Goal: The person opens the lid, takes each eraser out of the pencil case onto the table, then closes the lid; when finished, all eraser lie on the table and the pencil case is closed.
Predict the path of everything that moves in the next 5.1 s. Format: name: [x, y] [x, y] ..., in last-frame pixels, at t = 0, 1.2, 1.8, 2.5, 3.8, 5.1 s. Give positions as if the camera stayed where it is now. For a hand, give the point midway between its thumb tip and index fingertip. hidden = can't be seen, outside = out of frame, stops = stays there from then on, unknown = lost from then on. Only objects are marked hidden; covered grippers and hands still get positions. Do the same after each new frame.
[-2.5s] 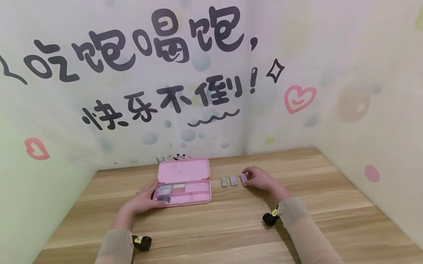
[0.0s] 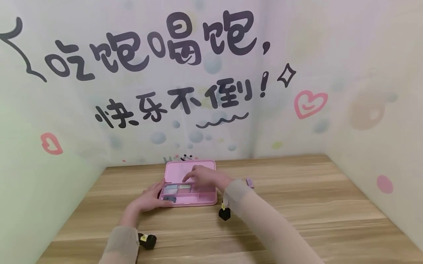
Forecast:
pale green-white eraser: [184, 187] [184, 187] [186, 187] [189, 181] [225, 173] [259, 175]
right hand: [187, 185] [184, 187] [184, 187] [189, 180] [224, 175] [258, 177]

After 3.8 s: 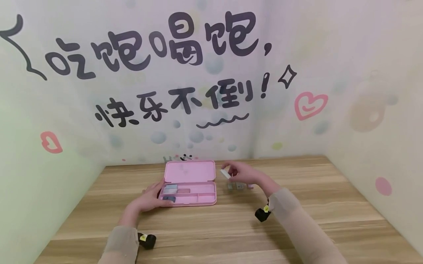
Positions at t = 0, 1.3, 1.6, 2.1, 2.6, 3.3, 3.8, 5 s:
pale green-white eraser: [225, 173] [259, 175] [260, 178] [259, 181] [259, 181] hidden hidden [259, 181]
right hand: [224, 175] [257, 177] [258, 179] [257, 182] [257, 182] [242, 179] [206, 178] [185, 187]

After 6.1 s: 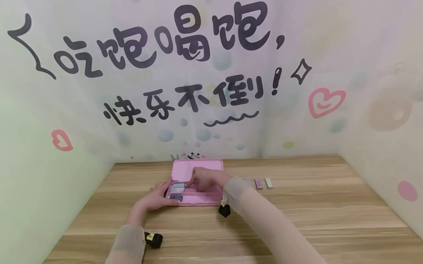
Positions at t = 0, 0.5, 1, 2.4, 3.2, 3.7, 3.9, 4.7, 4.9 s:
pink eraser: [191, 190] [191, 189] [193, 188] [224, 186] [238, 195] [240, 198] [240, 198] stops
right hand: [192, 188] [193, 188] [193, 189] [225, 187] [239, 196] [240, 198] [241, 199] [241, 203] [241, 203]

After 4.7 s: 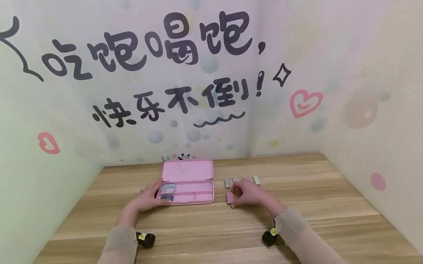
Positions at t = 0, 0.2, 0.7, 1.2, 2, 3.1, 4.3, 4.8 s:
right hand: [230, 199] [231, 199] [229, 193] [208, 186] [184, 187] [169, 195] [165, 200] [164, 200]

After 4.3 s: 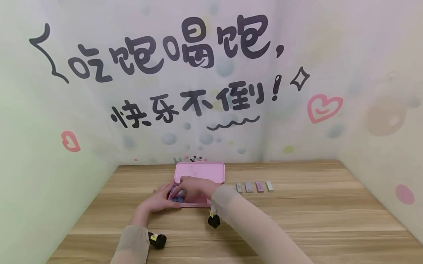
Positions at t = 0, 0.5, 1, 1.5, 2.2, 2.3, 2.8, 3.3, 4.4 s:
dark blue eraser: [178, 199] [178, 200] [179, 198] [181, 192] [190, 189] [192, 189] [205, 191] [221, 193] [252, 200]
right hand: [177, 201] [176, 202] [178, 200] [182, 192] [190, 189] [192, 189] [205, 191] [220, 193] [252, 202]

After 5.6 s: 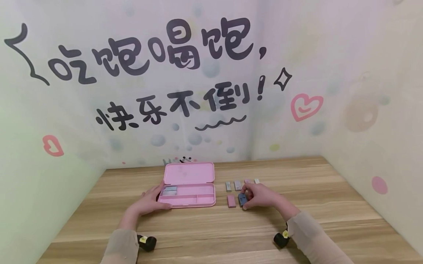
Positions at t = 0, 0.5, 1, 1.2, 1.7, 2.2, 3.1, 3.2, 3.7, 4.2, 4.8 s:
right hand: [242, 200] [242, 200] [241, 200] [240, 198] [215, 187] [191, 183] [174, 186] [173, 187] [170, 187] [169, 188] [173, 187]

